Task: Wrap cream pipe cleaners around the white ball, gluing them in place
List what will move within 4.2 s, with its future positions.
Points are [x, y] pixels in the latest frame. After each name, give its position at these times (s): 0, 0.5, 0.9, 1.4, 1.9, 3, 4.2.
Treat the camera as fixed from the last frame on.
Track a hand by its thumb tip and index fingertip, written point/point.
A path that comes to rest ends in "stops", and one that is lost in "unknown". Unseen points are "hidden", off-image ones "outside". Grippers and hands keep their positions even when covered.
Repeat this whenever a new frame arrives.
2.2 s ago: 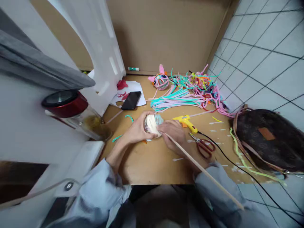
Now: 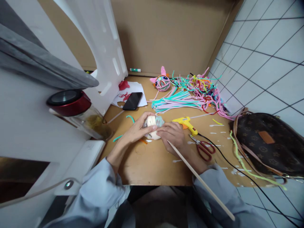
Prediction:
cream pipe cleaner: [195, 173] [168, 166] [167, 163] [164, 170] [163, 173] stops
left hand: [157, 126]/[155, 117] [156, 126]/[155, 117] [156, 128]/[156, 118] [157, 134]/[158, 123] [158, 137]/[160, 125] [158, 136]/[160, 124] [159, 134]/[158, 118]
right hand: [162, 134]/[156, 136] [164, 136]/[155, 135] [167, 131]/[160, 125] [166, 127]/[165, 113] [174, 122]/[167, 112] [169, 124]/[164, 112] [168, 126]/[165, 111]

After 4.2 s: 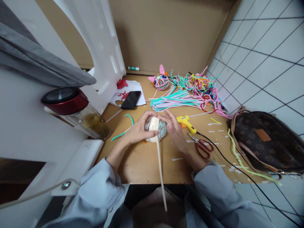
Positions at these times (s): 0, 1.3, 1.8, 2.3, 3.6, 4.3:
cream pipe cleaner: [161, 170] [161, 169] [161, 168] [161, 165] [165, 160] [160, 170]
left hand: [158, 133]/[157, 117] [156, 131]/[159, 118] [157, 130]/[159, 121] [158, 128]/[157, 119] [154, 122]/[152, 115] [157, 126]/[155, 118]
right hand: [167, 124]/[163, 109] [157, 134]/[148, 125] [158, 132]/[150, 124] [162, 132]/[155, 115] [164, 127]/[157, 113] [164, 123]/[155, 116]

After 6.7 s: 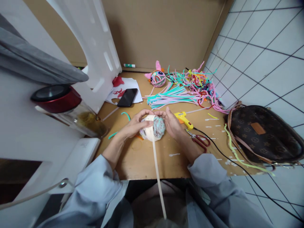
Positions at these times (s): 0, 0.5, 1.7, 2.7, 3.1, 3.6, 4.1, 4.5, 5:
cream pipe cleaner: [157, 172] [157, 172] [154, 165] [156, 164] stops
left hand: [154, 124]/[152, 116] [154, 124]/[152, 116] [155, 132]/[153, 118] [156, 130]/[157, 119] [155, 130]/[155, 119] [155, 129]/[155, 116] [155, 128]/[154, 117] stops
right hand: [167, 103]/[156, 116] [163, 108]/[151, 116] [169, 109]/[166, 106] [167, 115]/[167, 115] [165, 118]/[164, 112] [162, 119]/[162, 111] [161, 119]/[162, 111] [161, 120]/[160, 110] [158, 123]/[157, 111]

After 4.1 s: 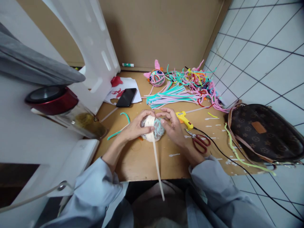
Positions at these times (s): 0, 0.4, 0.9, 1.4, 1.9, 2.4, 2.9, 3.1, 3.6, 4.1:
white ball partly wrapped in cream: [153, 128] [153, 127] [152, 127] [152, 126] [153, 127] [154, 126] [154, 125] [154, 125] [151, 121] [149, 121]
cream pipe cleaner: [157, 164] [157, 164] [157, 164] [161, 171] [156, 176] [152, 177] [156, 176] [155, 176] [135, 154] [124, 137]
left hand: [154, 129]/[154, 117] [154, 129]/[151, 115] [154, 127]/[151, 115] [155, 123]/[151, 116] [152, 119]/[153, 119] [152, 130]/[156, 116] [158, 141]/[159, 113] [158, 141]/[158, 114] [154, 131]/[149, 111] [153, 129]/[148, 111]
right hand: [161, 120]/[161, 111] [160, 120]/[160, 110] [158, 124]/[156, 112] [157, 124]/[157, 110] [157, 123]/[158, 110] [159, 121]/[160, 109] [159, 119]/[161, 108] [158, 119]/[161, 108] [182, 106]/[181, 109] [178, 120]/[184, 118]

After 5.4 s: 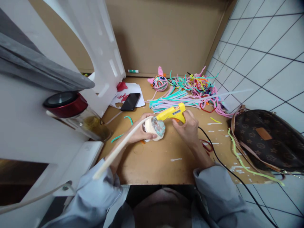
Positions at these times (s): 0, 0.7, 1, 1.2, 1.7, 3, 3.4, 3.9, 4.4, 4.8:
cream pipe cleaner: [123, 143] [122, 146] [125, 147] [122, 146] [122, 146] [130, 147] [173, 150] [184, 142] [178, 157] [179, 157]
yellow hot glue gun: [173, 112] [173, 112] [173, 112] [173, 112] [173, 112] [179, 120] [183, 120] stops
right hand: [175, 118]/[178, 118] [175, 118]/[177, 118] [176, 119]/[177, 119] [175, 119]/[177, 119] [176, 119]/[178, 119] [173, 117]/[173, 108] [156, 126]/[147, 124] [164, 128]/[158, 130] [163, 134]/[155, 134] [162, 136]/[153, 134]

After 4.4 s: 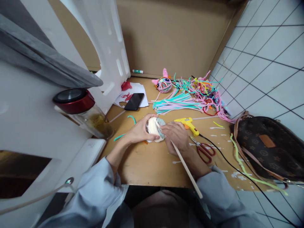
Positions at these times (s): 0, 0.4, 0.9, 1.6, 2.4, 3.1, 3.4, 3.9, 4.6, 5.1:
cream pipe cleaner: [182, 160] [182, 160] [181, 162] [179, 161] [177, 165] stops
left hand: [158, 138]/[158, 118] [158, 138]/[158, 118] [159, 138]/[158, 118] [157, 137]/[157, 118] [155, 122]/[157, 120] [157, 119]/[157, 120] [156, 118]/[157, 120] [156, 120]/[156, 120] [155, 122]/[156, 119] [155, 126]/[157, 119]
right hand: [167, 136]/[159, 135] [166, 137]/[157, 135] [165, 138]/[158, 138] [163, 139]/[156, 138] stops

